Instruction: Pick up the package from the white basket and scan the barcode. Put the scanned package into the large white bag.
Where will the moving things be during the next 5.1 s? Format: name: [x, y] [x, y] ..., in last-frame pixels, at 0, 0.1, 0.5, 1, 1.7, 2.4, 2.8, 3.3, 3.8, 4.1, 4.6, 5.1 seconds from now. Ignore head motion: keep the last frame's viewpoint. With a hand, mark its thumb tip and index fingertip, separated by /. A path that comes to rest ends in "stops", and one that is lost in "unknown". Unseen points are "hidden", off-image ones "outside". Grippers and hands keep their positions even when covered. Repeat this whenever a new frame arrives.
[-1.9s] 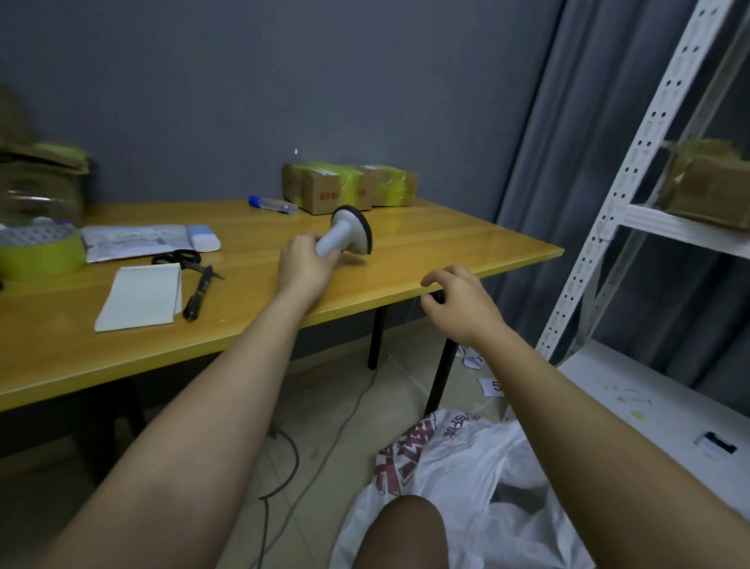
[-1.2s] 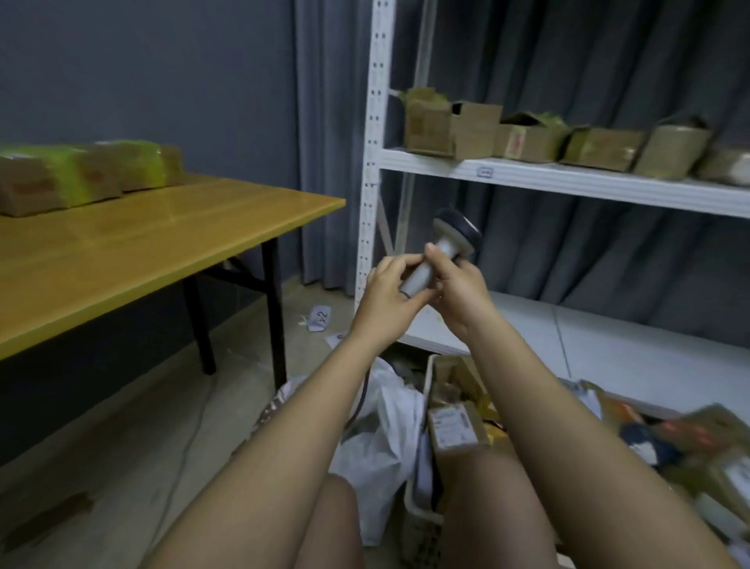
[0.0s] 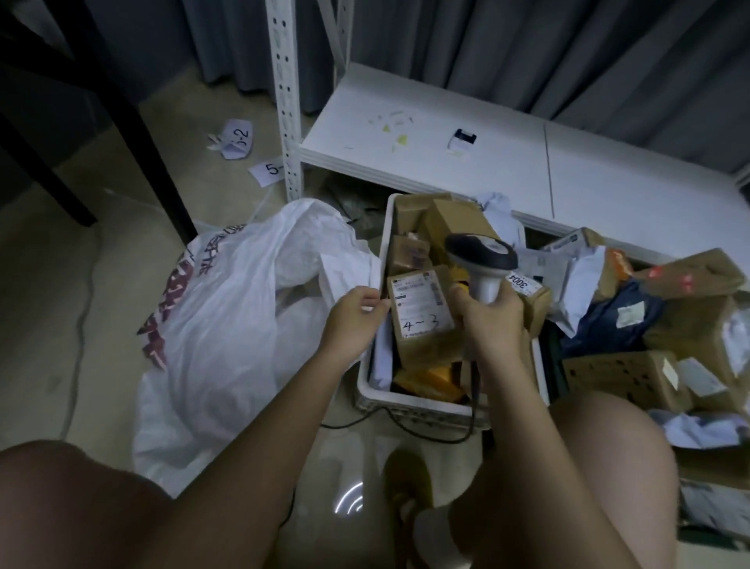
handheld barcode scanner: [484, 272] [497, 281] [510, 296] [527, 279] [438, 348] [428, 315] [372, 250] [356, 242] [370, 220] [368, 212] [372, 211] [359, 212]
cardboard box marked 4-3: [423, 317] [428, 313] [436, 293] [406, 275] [353, 279] [312, 281] [236, 291] [264, 296] [308, 273] [328, 280] [291, 293] [291, 293]
large white woven bag: [252, 328] [252, 328] [252, 328] [252, 328] [252, 328] [252, 328] [252, 328] [268, 357] [265, 340] [258, 332] [274, 330] [264, 302]
left hand: [385, 298]/[379, 295] [407, 301]/[390, 302] [421, 309]/[401, 300] [390, 305]/[351, 265] [360, 321]/[323, 265] [314, 320]/[285, 278] [241, 316]/[205, 293] [255, 313]/[222, 284] [299, 293]/[273, 257] [308, 293]/[286, 259] [268, 285]/[225, 266] [191, 226]/[194, 222]
right hand: [454, 283]/[466, 279] [470, 289]/[487, 283] [474, 307]/[498, 293] [505, 288]/[519, 264] [394, 369]/[412, 376] [388, 335]/[400, 329] [350, 272]/[362, 258] [340, 261]/[362, 251] [344, 244]/[361, 228] [336, 231]/[358, 219] [341, 230]/[362, 222] [334, 229]/[352, 218]

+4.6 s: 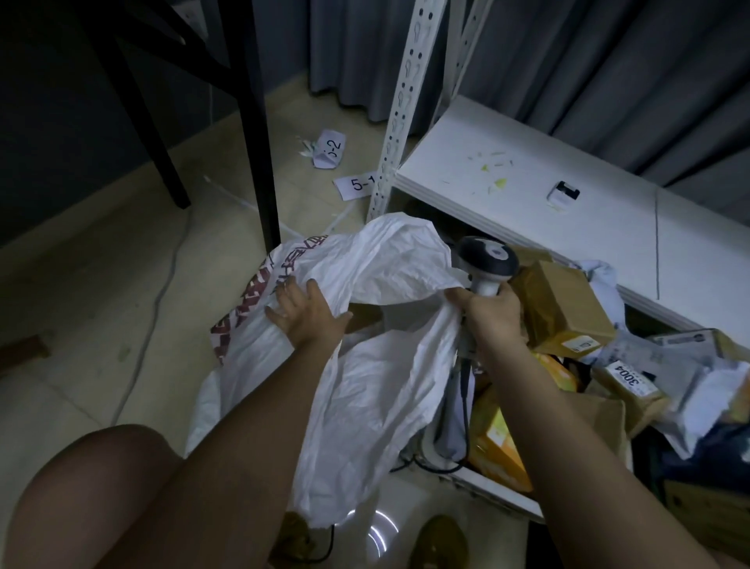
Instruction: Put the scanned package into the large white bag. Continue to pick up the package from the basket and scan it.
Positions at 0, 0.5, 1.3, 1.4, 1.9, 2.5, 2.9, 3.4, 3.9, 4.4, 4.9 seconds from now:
handheld barcode scanner: [486, 270] [472, 268] [516, 289] [534, 306] [690, 463] [595, 422] [623, 391] [622, 398] [633, 390] [540, 342] [556, 361]
pale blue mailer labeled 231: [454, 417] [454, 417] [454, 417] [454, 417] [454, 417] [475, 407] [469, 368] [483, 406] [508, 394] [456, 385] [435, 346]
large white woven bag: [346, 364] [344, 334] [331, 352] [335, 348] [320, 434] stops
left hand: [347, 313]/[310, 284] [295, 245]/[296, 240] [224, 252]/[232, 237] [238, 255]/[247, 240] [472, 359]/[469, 349] [469, 402]/[460, 407] [451, 322]/[458, 302] [466, 337]/[473, 329] [491, 330]/[502, 320] [439, 310]/[441, 316] [425, 260]/[414, 269]
right hand: [450, 284]/[470, 277] [442, 281]/[461, 271] [470, 298]/[494, 295] [490, 311]/[505, 308] [643, 458]/[644, 450] [557, 427]/[562, 430] [581, 384]/[601, 375] [570, 397]/[597, 380] [585, 399]/[603, 388] [509, 358]/[533, 348] [518, 368]/[544, 362]

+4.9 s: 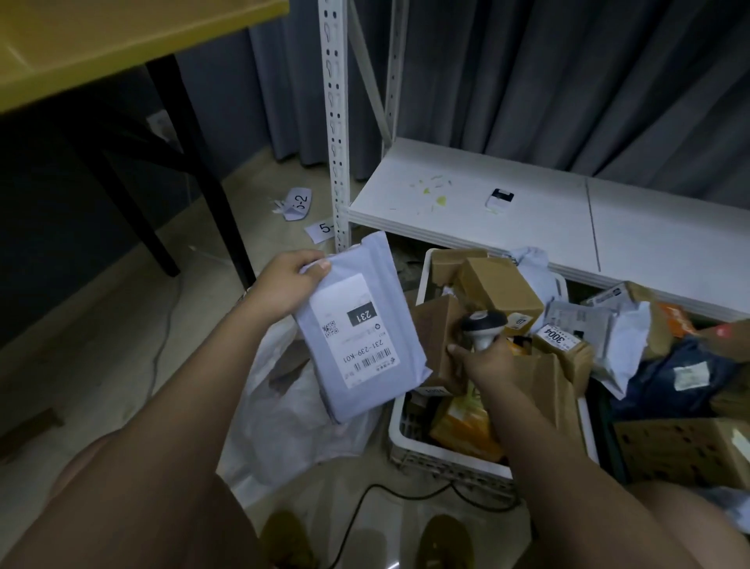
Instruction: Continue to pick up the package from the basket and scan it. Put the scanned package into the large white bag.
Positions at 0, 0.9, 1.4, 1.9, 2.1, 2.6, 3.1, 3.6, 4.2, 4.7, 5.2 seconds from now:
handheld barcode scanner: [482, 331] [478, 293] [428, 300] [424, 313] [384, 342] [361, 357] [376, 322] [356, 301] [392, 270] [379, 284] [400, 284]
pale blue mailer labeled 231: [359, 328] [343, 288] [328, 388] [300, 325] [296, 310] [286, 311] [226, 345] [266, 334] [214, 280] [290, 304] [238, 308]
large white woven bag: [287, 417] [287, 417] [287, 417] [287, 417] [287, 417] [287, 417] [287, 417] [288, 403] [284, 349] [285, 368] [296, 354]
left hand: [332, 260]/[332, 272] [261, 302]/[272, 290] [321, 348]/[322, 315] [266, 317]/[256, 304] [265, 304]/[254, 291] [259, 302]/[242, 289] [202, 337]/[183, 332] [248, 323]/[229, 314] [204, 302]/[195, 294] [268, 318]/[264, 305] [226, 316]/[210, 312]
right hand: [449, 342]/[476, 335] [422, 304]/[456, 287] [389, 357]/[410, 309] [398, 329]/[405, 314] [363, 374]/[371, 365] [334, 389]/[346, 393] [345, 341]/[363, 331] [327, 321]/[362, 304] [360, 289]/[384, 276] [355, 309]/[371, 293] [376, 305]/[391, 288]

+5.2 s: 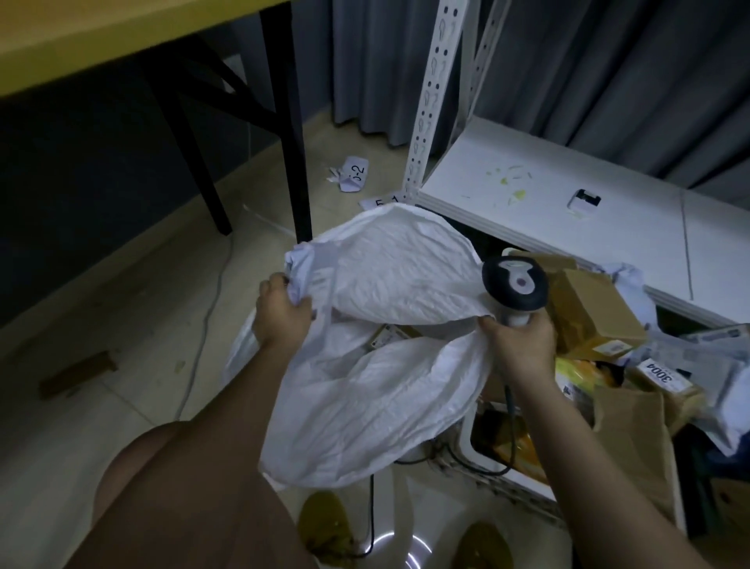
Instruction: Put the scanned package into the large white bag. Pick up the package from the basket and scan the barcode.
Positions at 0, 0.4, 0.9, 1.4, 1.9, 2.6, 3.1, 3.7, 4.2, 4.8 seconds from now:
handheld barcode scanner: [514, 297] [510, 299] [519, 286] [565, 335] [671, 390] [656, 412] [637, 407] [634, 370] [626, 385] [631, 356]
pale blue mailer labeled 231: [313, 287] [375, 352] [418, 310] [403, 323] [387, 337] [387, 337] [387, 337] [387, 337] [387, 337] hidden
brown taped box marked 5-3: [497, 378] [497, 378] [497, 378] [497, 378] [535, 354] [543, 403] [520, 417] [512, 420] [532, 413] [534, 354]
large white woven bag: [369, 346] [369, 362] [384, 338] [367, 374] stops
left hand: [305, 297]/[289, 290] [357, 340]/[375, 330] [411, 324]/[396, 291] [458, 304]/[461, 302] [570, 396]/[505, 347] [526, 393]/[522, 381] [529, 407]/[531, 408] [547, 395]/[532, 377] [559, 404]/[528, 352] [458, 322]/[449, 291]
right hand: [482, 315]/[500, 298] [480, 318]/[499, 301] [486, 298]/[505, 284] [533, 339]/[546, 334] [638, 401]/[645, 402] [622, 423]/[624, 421] [605, 417]/[610, 415] [607, 378]/[622, 376] [600, 393]/[605, 392] [591, 354]/[597, 339]

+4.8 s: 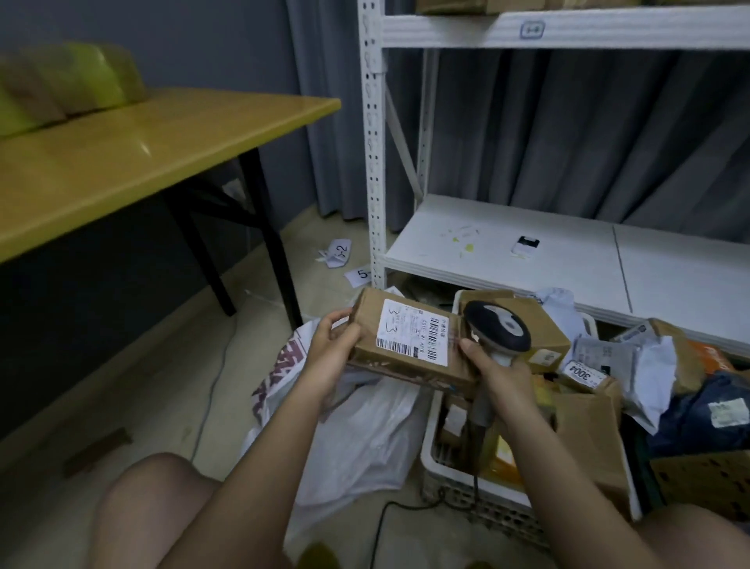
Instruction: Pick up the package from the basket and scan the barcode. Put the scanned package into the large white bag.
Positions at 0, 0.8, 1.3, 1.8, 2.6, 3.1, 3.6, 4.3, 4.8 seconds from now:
handheld barcode scanner: [497, 338] [448, 303] [417, 287] [386, 342] [422, 343] [419, 326] [438, 328] [465, 342] [631, 427]
brown taped box marked 5-3: [412, 340] [355, 306] [362, 334] [338, 308] [303, 353] [330, 378] [364, 361] [398, 367] [390, 376]
large white woven bag: [346, 428] [346, 428] [346, 428] [346, 428] [346, 428] [334, 423] [341, 388] [342, 378] [336, 413]
left hand: [363, 329]/[359, 309] [325, 315]/[305, 323] [342, 350]/[329, 330] [331, 328]/[301, 305] [302, 365]/[279, 348] [323, 390]/[310, 364] [349, 371]/[346, 337] [380, 350]/[384, 345] [524, 393]/[514, 381]
right hand: [461, 338]/[481, 333] [401, 302]/[446, 296] [382, 303]/[404, 285] [361, 369]/[369, 365] [398, 356]/[408, 352] [394, 338]/[429, 330] [416, 349]/[426, 339] [434, 353]/[452, 346] [584, 429]/[597, 427]

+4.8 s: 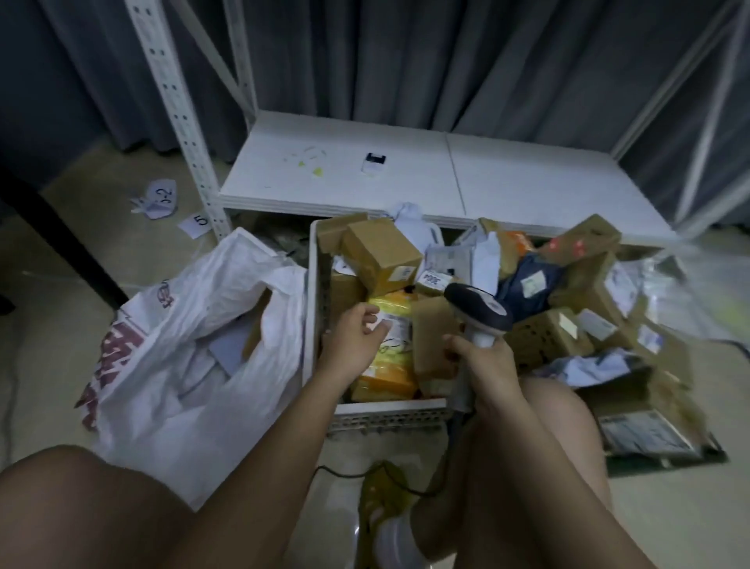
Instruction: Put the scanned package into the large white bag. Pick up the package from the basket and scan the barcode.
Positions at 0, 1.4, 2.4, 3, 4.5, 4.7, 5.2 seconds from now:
handheld barcode scanner: [478, 323] [373, 289] [297, 274] [329, 266] [315, 272] [317, 278] [279, 348]
cardboard box marked 2-3: [435, 340] [294, 308] [191, 267] [205, 272] [247, 330] [225, 317] [194, 302]
left hand: [390, 316]/[380, 307] [224, 275]/[270, 290] [252, 303]/[72, 255] [132, 291]/[121, 293] [228, 353]/[204, 316] [209, 333]/[188, 306] [195, 318]/[170, 292]
right hand: [443, 336]/[454, 330] [333, 286]/[356, 274] [254, 288]/[253, 286] [261, 277]/[296, 264] [257, 310]/[278, 281] [280, 297]/[294, 279] [240, 391]/[261, 390]

